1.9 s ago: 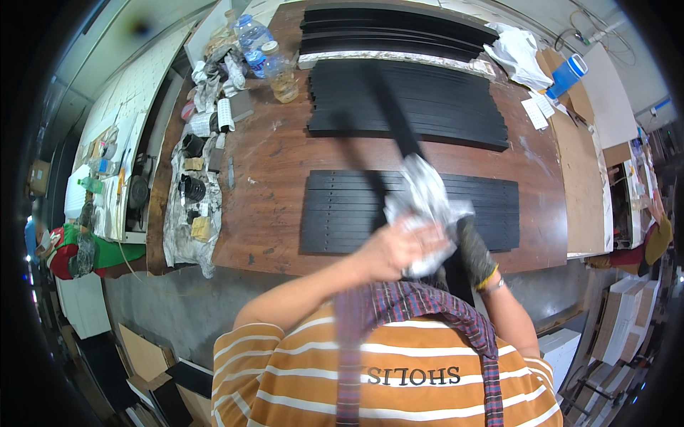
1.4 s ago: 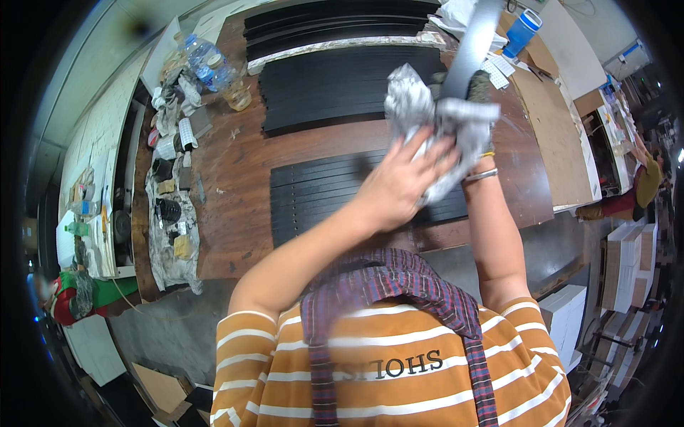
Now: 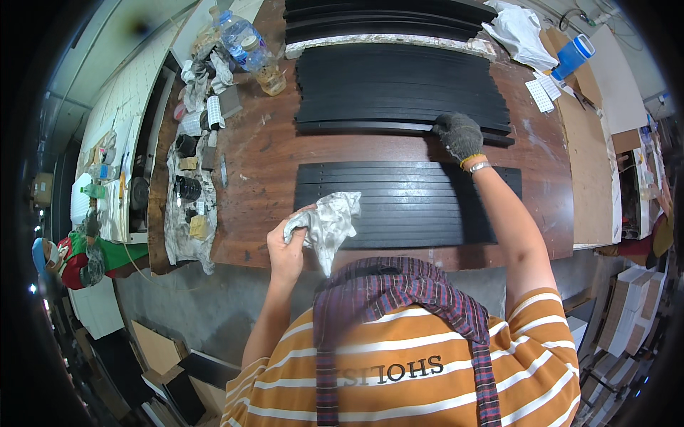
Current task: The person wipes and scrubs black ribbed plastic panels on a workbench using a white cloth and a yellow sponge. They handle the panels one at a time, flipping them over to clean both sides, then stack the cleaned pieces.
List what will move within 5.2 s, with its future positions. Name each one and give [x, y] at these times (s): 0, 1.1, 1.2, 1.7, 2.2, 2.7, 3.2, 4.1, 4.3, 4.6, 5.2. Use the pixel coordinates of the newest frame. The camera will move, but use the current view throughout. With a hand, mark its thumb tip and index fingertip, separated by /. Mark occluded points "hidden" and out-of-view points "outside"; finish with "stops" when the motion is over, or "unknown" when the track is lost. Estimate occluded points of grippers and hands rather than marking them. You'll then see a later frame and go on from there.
white stained cloth: [326, 224] [322, 204] [326, 204] [334, 204] [329, 206] [325, 200] [307, 183] [369, 162] [359, 151] [315, 149] [348, 191]
long black plastic panel: [401, 128] [404, 127] [404, 130] [405, 143] [404, 135] [404, 130] [405, 124] stops
long black plastic panel: [408, 165] [408, 165] [408, 165] [408, 165] [408, 165] [408, 165] [414, 159] [416, 189] [395, 191] [386, 196] [364, 183]
left hand: [303, 223]/[309, 214] [290, 205]/[297, 195] [295, 203]/[303, 193] [305, 201]/[314, 191] [302, 201]/[311, 194] [295, 197]/[302, 187] [272, 185]/[277, 172] [353, 173]/[358, 149] [356, 181]/[369, 156] [318, 177]/[316, 149] [340, 167]/[339, 161]
right hand: [433, 134]/[441, 125] [441, 135]/[437, 126] [441, 137]/[438, 127] [432, 153]/[434, 136] [435, 145]/[436, 128] [432, 136]/[439, 126] [438, 153]/[446, 152] [446, 228]/[456, 199] [433, 240]/[446, 214] [422, 249]/[433, 229] [422, 255]/[441, 233]

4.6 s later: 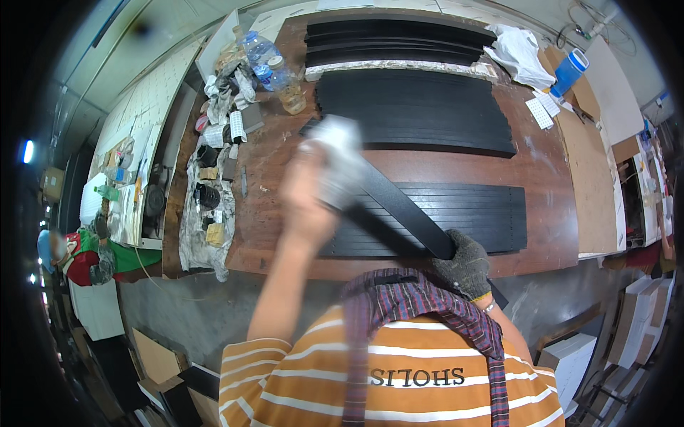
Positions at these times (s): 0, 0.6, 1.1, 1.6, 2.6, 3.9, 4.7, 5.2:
white stained cloth: [338, 158] [366, 197] [363, 218] [381, 219] stops
long black plastic panel: [400, 205] [384, 189] [381, 192] [385, 176] [343, 211] [343, 201] [342, 194] [335, 197]
thin metal scraper blade: [244, 184] [244, 184] [244, 184] [244, 184] [278, 183] [266, 186] stops
yellow sponge: [215, 234] [215, 234] [215, 234] [215, 234] [215, 234] [215, 234] [243, 171] [205, 159]
left hand: [339, 185]/[338, 159] [360, 176]/[358, 171] [363, 201]/[366, 192] [277, 185]/[271, 180] [280, 190]/[279, 188] [247, 207]/[241, 202] [267, 183]/[254, 161] [229, 173]/[223, 149]
right hand: [433, 256]/[443, 238] [433, 263]/[450, 242] [426, 273]/[442, 255] [423, 260]/[439, 237] [395, 270]/[404, 236] [398, 265]/[413, 232] stops

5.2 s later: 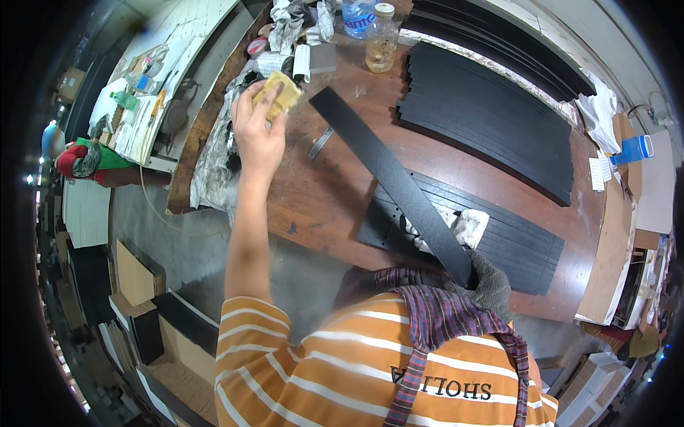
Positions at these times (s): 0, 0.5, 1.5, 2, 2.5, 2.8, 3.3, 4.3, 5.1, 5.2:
white stained cloth: [453, 227] [453, 227] [492, 215] [504, 199] [556, 192] [524, 208] [577, 189] [373, 201] [376, 202] [380, 193]
long black plastic panel: [398, 181] [420, 171] [496, 195] [516, 185] [597, 199] [619, 270] [617, 288] [499, 186] [508, 179] [508, 179]
yellow sponge: [278, 95] [244, 156] [249, 173] stops
left hand: [290, 117]/[296, 86] [248, 167]/[241, 148] [469, 215]/[498, 214] [496, 165]/[486, 152] [548, 204]/[551, 185] [504, 202]/[513, 187] [565, 221]/[534, 192] [373, 193]/[378, 200] [371, 196]/[375, 200] [376, 189]/[377, 184]
right hand: [443, 284]/[466, 249] [451, 280]/[470, 254] [485, 284]/[504, 264] [484, 274]/[511, 252] [533, 220]/[552, 197] [631, 230]/[620, 220] [635, 273]/[629, 248] [519, 203]/[524, 189] [511, 213]/[512, 211] [512, 202]/[514, 202]

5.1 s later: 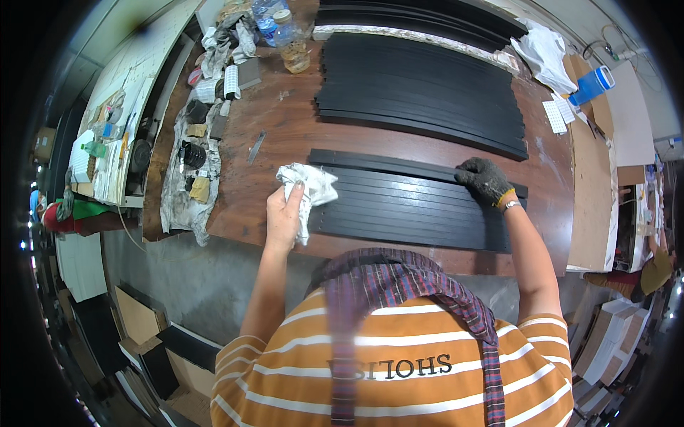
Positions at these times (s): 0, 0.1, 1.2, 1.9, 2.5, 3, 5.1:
white stained cloth: [308, 190] [309, 181] [417, 161] [459, 121] [276, 133] [385, 166] [353, 158]
long black plastic panel: [417, 169] [419, 162] [401, 165] [413, 74] [535, 171] [505, 190] [432, 141]
left hand: [300, 185]/[307, 189] [303, 177]/[305, 174] [382, 169]/[410, 165] [442, 117]/[449, 94] [284, 120]/[286, 105] [374, 188]/[392, 154] unknown
right hand: [459, 173]/[462, 172] [457, 162]/[463, 162] [439, 247]/[457, 226] [438, 167]/[463, 130] [638, 226]/[628, 203] [635, 209]/[620, 182] [440, 148]/[444, 142]

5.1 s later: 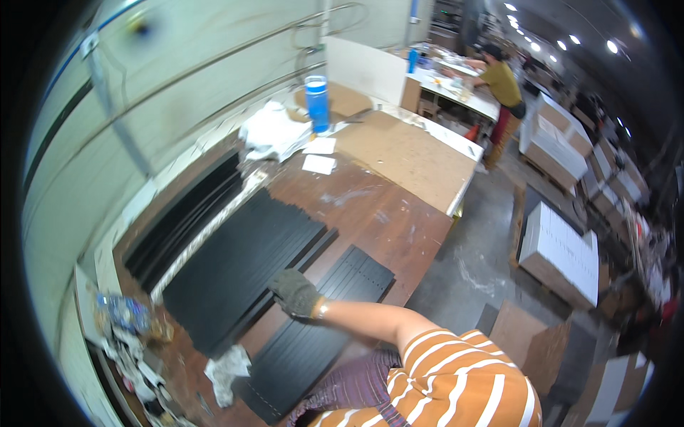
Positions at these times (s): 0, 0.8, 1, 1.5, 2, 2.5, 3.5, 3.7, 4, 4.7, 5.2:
white stained cloth: [227, 373] [227, 373] [227, 373] [227, 373] [223, 368] [223, 363] [171, 384] [261, 382] [167, 389] [195, 393] [212, 390]
long black plastic panel: [294, 317] [294, 317] [294, 317] [294, 317] [297, 315] [295, 305] [283, 344] [276, 345] [285, 352] [288, 354] [292, 356]
left hand: [126, 387]/[64, 348] [251, 356]/[214, 299] [293, 356]/[275, 323] [289, 345]/[277, 328] [226, 372]/[219, 366] [225, 371]/[214, 369] [172, 372]/[166, 366] [262, 360]/[258, 347] [165, 382]/[162, 377] [243, 366]/[240, 358] [244, 372]/[236, 356]
right hand: [278, 296]/[276, 290] [361, 294]/[365, 277] [333, 304]/[331, 277] [315, 301]/[313, 284] [313, 288]/[318, 281] [300, 269]/[309, 260] [347, 347]/[340, 324] [340, 352]/[334, 330] [357, 355]/[352, 330] [350, 365]/[348, 342] [351, 362]/[347, 340]

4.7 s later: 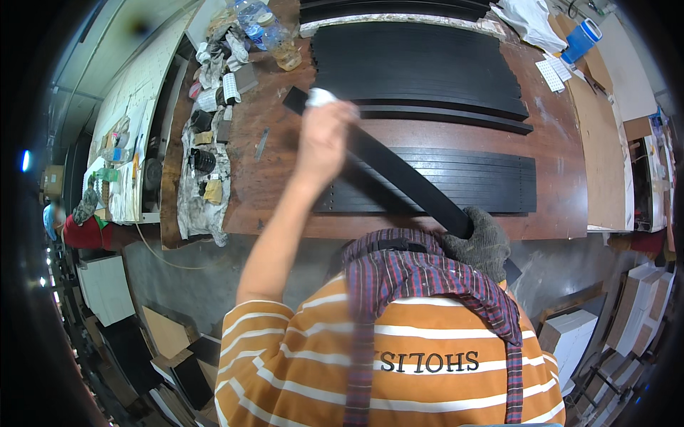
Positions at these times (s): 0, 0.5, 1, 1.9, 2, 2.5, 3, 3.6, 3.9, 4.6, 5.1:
white stained cloth: [321, 100] [331, 120] [318, 129] [412, 131] [366, 85] [439, 131] [313, 46] [424, 15] [479, 108] [493, 134] [355, 202]
long black plastic panel: [393, 169] [394, 173] [400, 149] [393, 137] [398, 150] [390, 121] [377, 144] [435, 47] [484, 96] [502, 100] [487, 148]
left hand: [361, 136]/[369, 127] [349, 144]/[358, 124] [312, 121]/[316, 102] [413, 179]/[448, 172] [364, 126]/[397, 114] [395, 177]/[415, 162] [281, 79]/[296, 47] [447, 78]/[446, 50] [450, 138]/[457, 118] [462, 150]/[454, 110] [358, 220]/[365, 203]
right hand: [444, 233]/[463, 215] [447, 232]/[463, 212] [440, 226]/[457, 214] [444, 231]/[435, 213] [443, 242]/[437, 223] [441, 232]/[432, 215] [436, 246]/[437, 227] [413, 155]/[414, 137] [532, 89]/[506, 77] [558, 68]/[517, 53] [600, 102]/[577, 87]

